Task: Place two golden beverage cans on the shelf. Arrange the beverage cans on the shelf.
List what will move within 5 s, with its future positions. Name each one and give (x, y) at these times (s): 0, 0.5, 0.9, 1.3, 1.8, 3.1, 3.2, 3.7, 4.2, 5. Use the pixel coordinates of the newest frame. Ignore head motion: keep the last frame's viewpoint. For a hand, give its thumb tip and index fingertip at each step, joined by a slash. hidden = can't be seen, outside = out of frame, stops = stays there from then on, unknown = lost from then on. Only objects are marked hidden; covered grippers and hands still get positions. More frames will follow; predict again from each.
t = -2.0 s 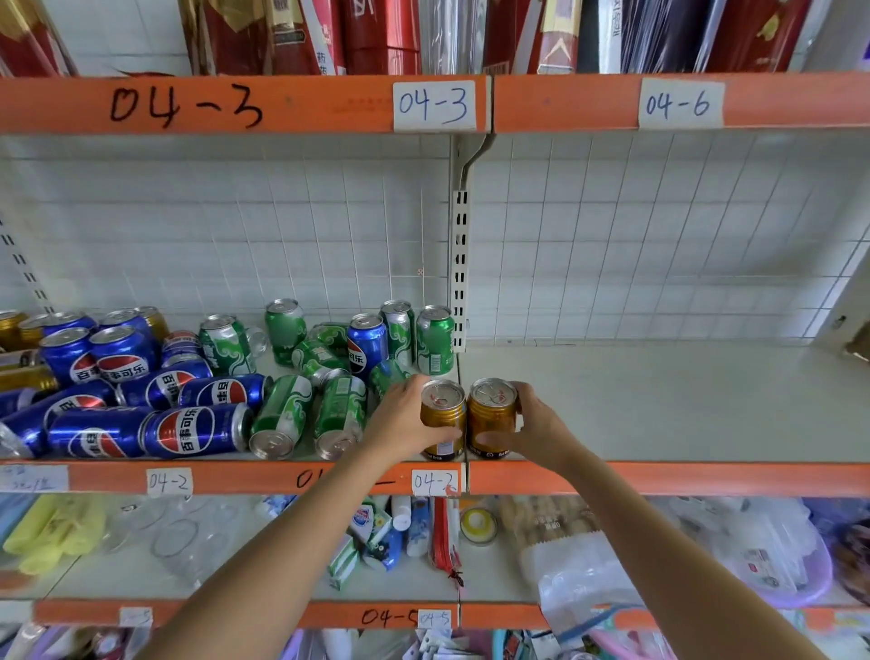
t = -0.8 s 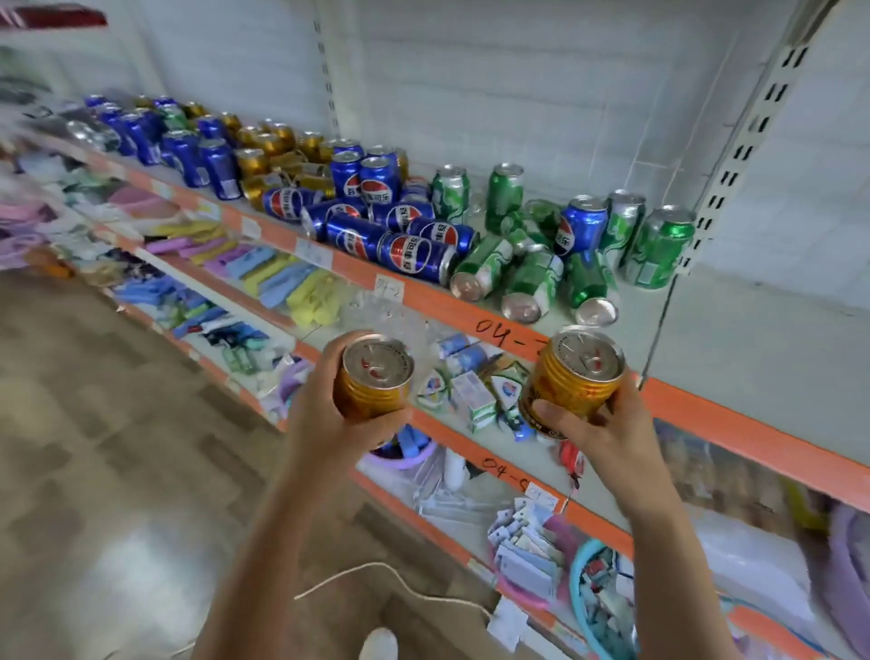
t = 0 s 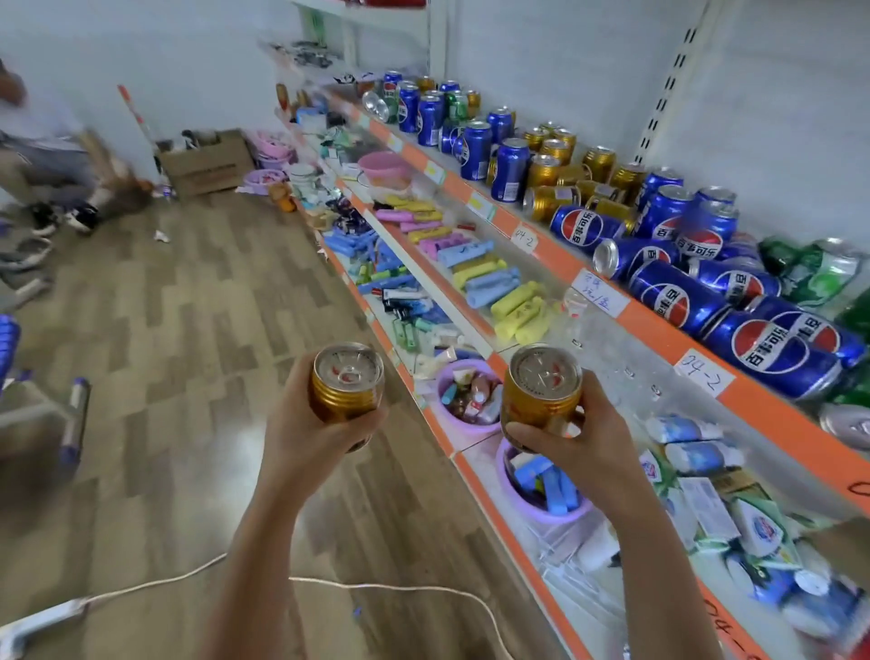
gold can: (347, 391) (291, 262) (274, 209) (246, 165) (264, 119) (342, 65) (356, 56) (400, 78) (395, 90) (383, 68)
gold can: (541, 395) (438, 259) (395, 214) (346, 173) (343, 126) (369, 71) (378, 59) (413, 68) (408, 83) (408, 83)
green Sprite can: hidden hidden hidden (374, 101) (374, 101) (374, 101) (374, 101) (374, 101) (374, 101) (369, 84)
left hand: (392, 420)/(356, 366) (326, 283)/(301, 249) (300, 231)/(281, 197) (271, 184)/(251, 156) (282, 138)/(269, 111) (348, 72)/(344, 54) (361, 62)/(355, 43) (399, 79)/(402, 66) (389, 92)/(395, 84) (374, 86)/(373, 65)
right hand: (509, 430)/(544, 379) (416, 286)/(437, 246) (375, 233)/(393, 203) (328, 189)/(344, 166) (328, 137)/(341, 117) (357, 78)/(375, 51) (367, 65)/(384, 39) (403, 62)/(428, 54) (402, 80)/(412, 81) (384, 76)/(397, 72)

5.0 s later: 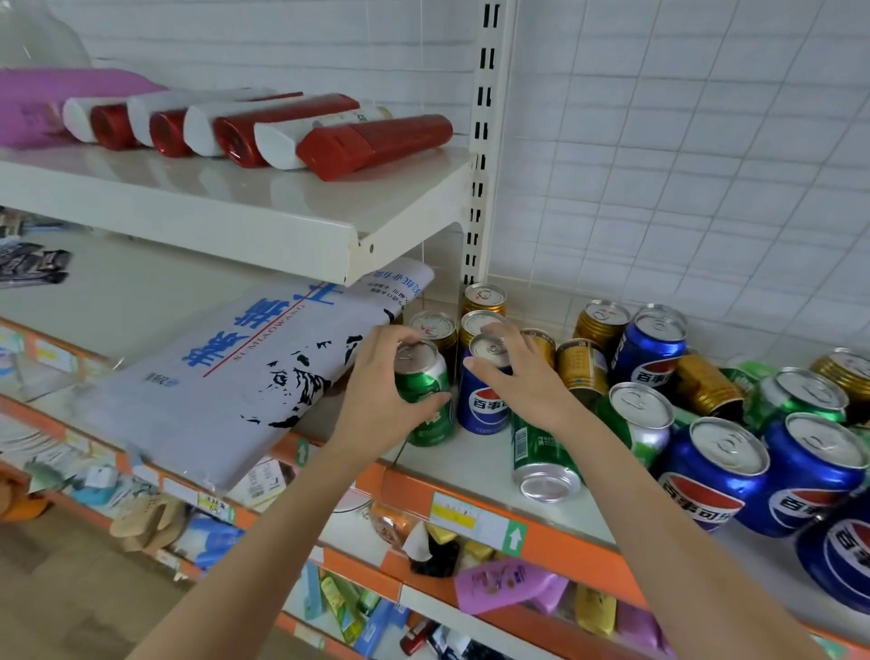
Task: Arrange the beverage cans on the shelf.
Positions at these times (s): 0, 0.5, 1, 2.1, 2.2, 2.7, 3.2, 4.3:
green Sprite can: (423, 393) (434, 400) (429, 415) stops
green Sprite can: (542, 459) (542, 459) (545, 451) (521, 430) stops
left hand: (446, 395)/(423, 341) (484, 384)/(460, 325) (514, 381)/(499, 316) (514, 351)/(493, 319) (515, 335)/(488, 322) (513, 328)/(488, 323) (513, 326)/(489, 319) (580, 313)/(570, 297)
right hand: (466, 356)/(476, 323) (466, 348)/(472, 320) (505, 396)/(532, 377) (519, 369)/(520, 354) (542, 340)/(548, 339) (510, 326)/(536, 327) (503, 340)/(523, 340) (641, 340)/(655, 304)

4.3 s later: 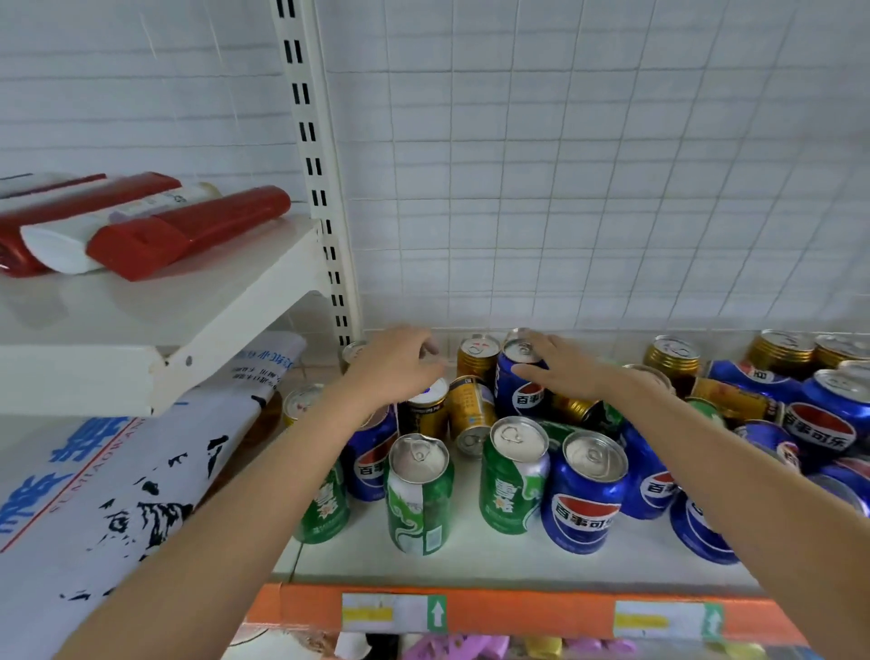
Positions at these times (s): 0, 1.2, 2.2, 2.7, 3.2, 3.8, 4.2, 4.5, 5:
gold can: (427, 410) (418, 370) (422, 361) stops
gold can: (470, 414) (470, 414) (472, 416) (459, 407) (435, 411) (430, 403) stops
blue Pepsi can: (522, 380) (522, 380) (522, 380) (522, 380) (514, 393) (472, 388) (472, 388) (472, 388) (484, 389)
green Sprite can: hidden hidden (561, 432) (561, 432) (561, 432) (560, 431) (539, 396) (532, 392) (537, 398)
left hand: (450, 359)/(440, 344) (393, 375)/(383, 355) (482, 421)/(490, 396) (477, 380)/(469, 368) (460, 415)/(443, 373) (466, 400)/(458, 347) (466, 396)/(457, 344) (466, 397)/(457, 346) (524, 348)/(515, 318)
right hand: (512, 368)/(517, 331) (406, 382)/(406, 332) (490, 361)/(488, 342) (491, 358)/(488, 343) (488, 368)/(500, 338) (523, 429)/(511, 428) (518, 390)/(532, 368) (521, 392)/(524, 357) (593, 401)/(596, 372)

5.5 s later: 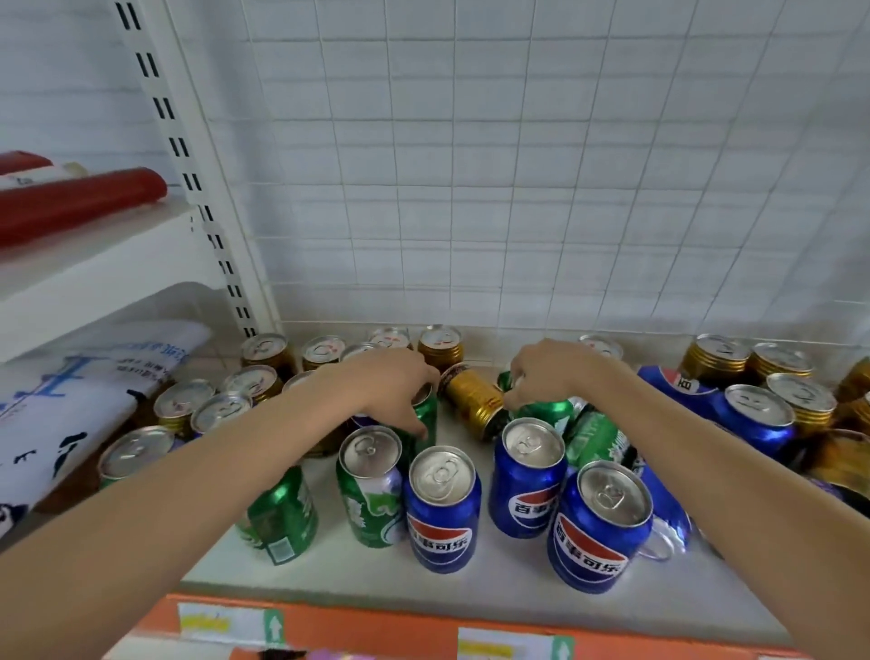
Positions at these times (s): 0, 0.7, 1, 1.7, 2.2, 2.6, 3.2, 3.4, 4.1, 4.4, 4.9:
green Sprite can: (514, 411) (524, 388) (526, 403) (468, 421) (468, 421) (468, 421) hidden hidden hidden hidden hidden
green Sprite can: (544, 406) (544, 406) (544, 406) (544, 406) (538, 389) (511, 379) (518, 381) (513, 381) (517, 385) hidden hidden
green Sprite can: (595, 440) (595, 440) (595, 440) (595, 440) (595, 440) (595, 440) (589, 440) (571, 425) (580, 406) stops
blue Pepsi can: (662, 514) (662, 514) (662, 514) (662, 514) (662, 514) (662, 514) (662, 514) (662, 514) (662, 514) (661, 501) (649, 460)
left hand: (434, 429)/(441, 381) (476, 431)/(506, 386) (473, 398)/(471, 357) (461, 350)/(457, 353) (484, 361)/(458, 351) (485, 360)/(456, 351) (543, 387)/(526, 343) (535, 378)/(514, 338) (537, 382)/(536, 342) (616, 404)/(611, 352) (602, 390)/(599, 347)
right hand: (496, 397)/(513, 380) (540, 365)/(538, 376) (501, 367)/(514, 369) (502, 335)/(505, 336) (503, 388)/(511, 339) (513, 379)/(516, 340) (562, 410)/(595, 384) (543, 406)/(560, 374) (664, 456)/(653, 430) (639, 442)/(676, 435) (628, 444)/(654, 405)

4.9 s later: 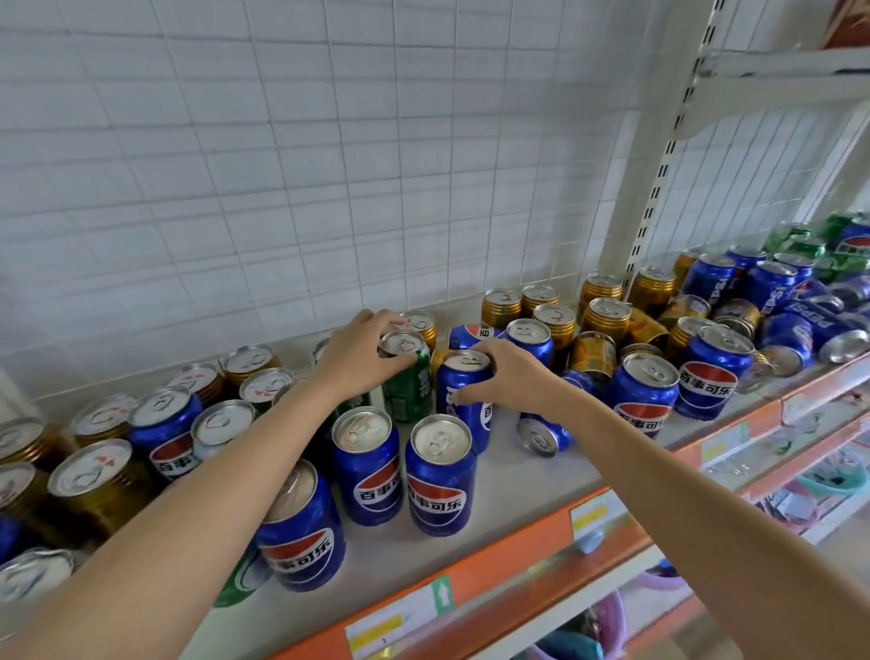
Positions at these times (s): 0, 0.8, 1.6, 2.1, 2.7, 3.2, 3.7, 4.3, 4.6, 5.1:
green Sprite can: (405, 377) (406, 380) (418, 364) stops
blue Pepsi can: (555, 422) (542, 409) (529, 408) stops
gold can: (442, 365) (442, 365) (442, 365) (468, 371) (471, 361) (471, 361) (471, 361) (475, 370) (483, 364) (483, 364)
left hand: (419, 357)/(408, 321) (420, 358)/(410, 332) (456, 331)/(441, 317) (450, 387)/(458, 349) (488, 359)/(471, 322) (433, 324)/(405, 318) (476, 315)/(452, 295) (466, 341)/(433, 312) (466, 339)/(428, 313) (465, 342)/(427, 318)
right hand: (448, 394)/(461, 355) (536, 428)/(506, 380) (507, 357)/(498, 342) (526, 337)/(525, 327) (521, 336)/(522, 332) (519, 334)/(517, 331) (520, 330)/(510, 334) (482, 314)/(496, 319) (450, 356)/(455, 344) (493, 314)/(485, 291)

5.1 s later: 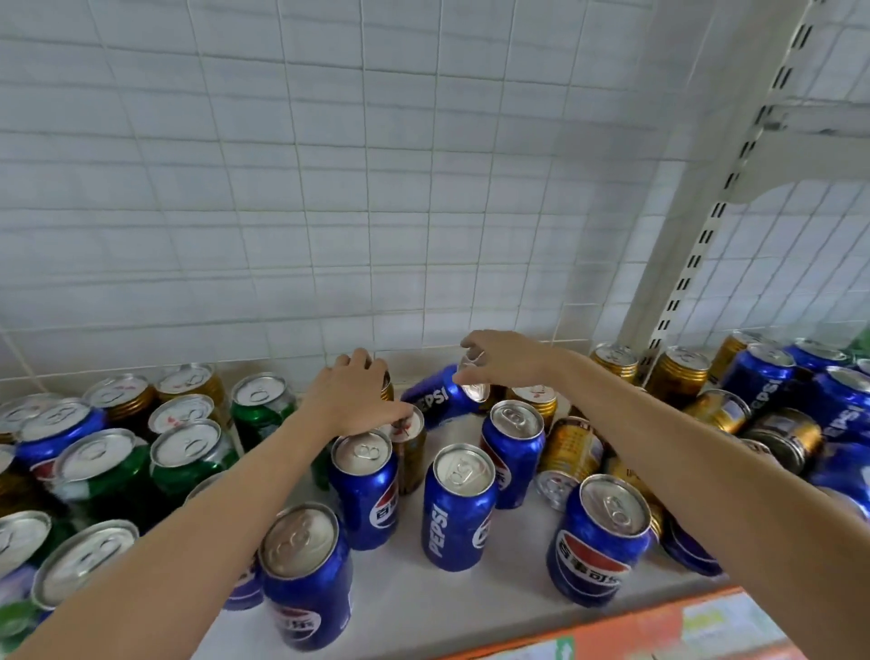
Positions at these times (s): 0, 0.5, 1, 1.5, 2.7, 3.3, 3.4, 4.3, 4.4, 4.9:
blue Pepsi can: (458, 506) (458, 506) (458, 506) (458, 506) (447, 473) (454, 446) stops
blue Pepsi can: (444, 395) (443, 411) (438, 401) (436, 374) stops
blue Pepsi can: (598, 540) (598, 540) (598, 540) (598, 540) (538, 547) (457, 548) stops
gold can: (567, 461) (567, 461) (567, 461) (567, 461) (567, 461) (567, 461) (595, 470) (527, 489) stops
gold can: (636, 487) (636, 487) (636, 487) (636, 487) (636, 487) (636, 487) (648, 504) (613, 505) (607, 503) (607, 516)
left hand: (413, 404)/(385, 366) (416, 398)/(418, 376) (414, 391)/(411, 365) (418, 391)/(412, 369) (493, 456)/(468, 408) (580, 440)/(565, 416) (595, 452)/(577, 431) (565, 487)/(537, 438) (568, 488)/(537, 427) (570, 479)/(545, 428)
right hand: (450, 378)/(456, 347) (458, 407)/(469, 401) (438, 411)/(455, 392) (458, 386)/(461, 364) (524, 562)/(525, 471) (631, 481)/(613, 460) (661, 494)/(641, 465) (617, 511)/(562, 477) (608, 513)/(558, 470) (630, 505)/(594, 436)

